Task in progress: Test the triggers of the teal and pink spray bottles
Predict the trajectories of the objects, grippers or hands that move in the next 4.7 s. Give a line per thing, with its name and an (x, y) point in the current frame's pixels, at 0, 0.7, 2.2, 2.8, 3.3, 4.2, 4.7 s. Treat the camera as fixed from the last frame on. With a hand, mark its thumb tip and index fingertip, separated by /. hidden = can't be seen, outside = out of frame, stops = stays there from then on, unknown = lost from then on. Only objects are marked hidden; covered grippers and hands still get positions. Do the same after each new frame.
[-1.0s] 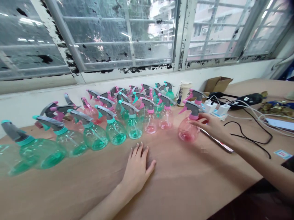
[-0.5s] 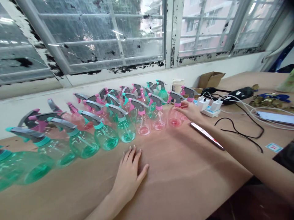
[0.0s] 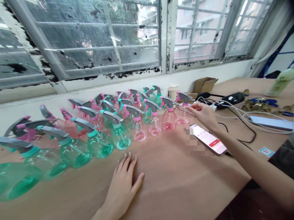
pale pink spray bottle: (183, 111) (202, 106) (149, 154) (142, 156) stops
right hand: (185, 107)/(187, 109) (196, 104)/(197, 105) (148, 146)/(145, 146) (131, 146)/(135, 147) (132, 146)/(131, 145) (132, 146)/(128, 139) (132, 146)/(129, 141)

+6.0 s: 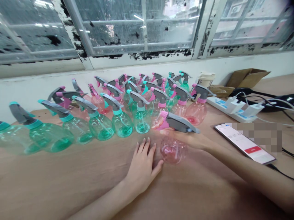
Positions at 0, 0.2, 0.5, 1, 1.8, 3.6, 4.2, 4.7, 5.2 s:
pale teal spray bottle: (16, 138) (16, 138) (16, 138) (16, 138) (16, 138) (16, 138) (16, 138) (16, 144) (5, 196)
left hand: (161, 161)/(156, 146) (161, 161)/(156, 146) (161, 161)/(156, 146) (161, 161)/(156, 146) (161, 161)/(156, 146) (161, 158)/(157, 146) (5, 168)/(3, 162) (27, 143)/(13, 142) (18, 212)/(20, 175)
right hand: (161, 133)/(162, 132) (161, 131)/(164, 131) (161, 131)/(157, 120) (162, 130)/(165, 131) (163, 130)/(159, 125) unknown

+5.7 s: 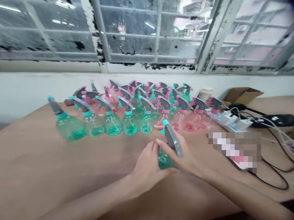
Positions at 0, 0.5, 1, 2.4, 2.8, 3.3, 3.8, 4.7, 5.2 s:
pale teal spray bottle: (167, 150) (172, 138) (171, 136) (172, 137) (172, 138) (172, 139) stops
left hand: (178, 171)/(167, 148) (159, 164)/(156, 146) (159, 165)/(157, 148) stops
right hand: (160, 143)/(158, 128) (167, 131)/(160, 123) (163, 127)/(159, 124) (163, 129)/(162, 127) (164, 129)/(162, 126) (165, 129)/(162, 126) (165, 129)/(161, 127) (164, 130)/(170, 135) (164, 131)/(159, 125)

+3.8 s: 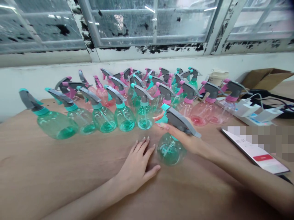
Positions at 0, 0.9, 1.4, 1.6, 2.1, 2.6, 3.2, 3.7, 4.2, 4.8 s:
pale teal spray bottle: (171, 141) (172, 142) (171, 141) (172, 141) (172, 142) (171, 143) (92, 170) outside (12, 149) (25, 134)
teal spray bottle: (52, 120) (52, 120) (52, 120) (52, 120) (52, 120) (52, 120) (52, 120) (52, 120) (48, 135) (71, 156)
left hand: (159, 167)/(155, 148) (159, 168)/(155, 147) (159, 167)/(156, 147) (159, 167)/(155, 147) (159, 167)/(155, 147) (159, 167)/(156, 147) (110, 185)/(103, 157) (4, 177)/(3, 161) unknown
right hand: (162, 126)/(157, 122) (161, 127)/(170, 133) (161, 128)/(155, 120) (162, 127)/(156, 121) (162, 127)/(161, 130) (162, 128)/(156, 123) (63, 166)/(75, 142) (27, 140)/(43, 124) (29, 133)/(35, 124) (51, 162)/(68, 156)

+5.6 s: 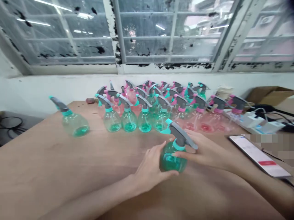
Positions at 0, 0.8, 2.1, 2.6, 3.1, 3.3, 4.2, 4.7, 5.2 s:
teal spray bottle: (174, 152) (187, 142) stops
left hand: (178, 178)/(167, 142) (169, 156)/(168, 144) (169, 157)/(169, 146) stops
right hand: (177, 154)/(173, 142) (180, 131)/(174, 124) (180, 131)/(176, 133) (180, 132)/(172, 127) (181, 132)/(178, 134) (180, 132)/(181, 137) (180, 134)/(177, 134) (179, 135)/(173, 129) (179, 134)/(176, 133)

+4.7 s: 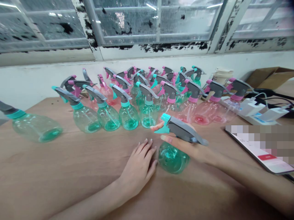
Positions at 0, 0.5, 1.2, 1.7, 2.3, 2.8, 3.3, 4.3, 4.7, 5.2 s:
teal spray bottle: (175, 148) (175, 149) (172, 150) (114, 159) (54, 150) (57, 131) (58, 125) stops
teal spray bottle: (85, 115) (85, 115) (85, 115) (85, 115) (85, 115) (85, 115) (85, 115) (72, 158) (117, 184) (168, 171)
left hand: (155, 161)/(157, 149) (155, 161)/(157, 148) (158, 174)/(160, 147) (120, 181)/(111, 149) (47, 191)/(45, 168) (42, 200)/(47, 176) (40, 203)/(51, 178) (54, 195)/(47, 169) (119, 210)/(120, 161) (112, 141)/(102, 131)
right hand: (162, 139)/(155, 130) (162, 138)/(159, 136) (162, 141)/(158, 132) (75, 161)/(90, 140) (36, 153)/(51, 140) (43, 128)/(53, 120) (40, 129)/(51, 123) (42, 171)/(73, 147) (101, 212)/(110, 167) (157, 160)/(146, 143)

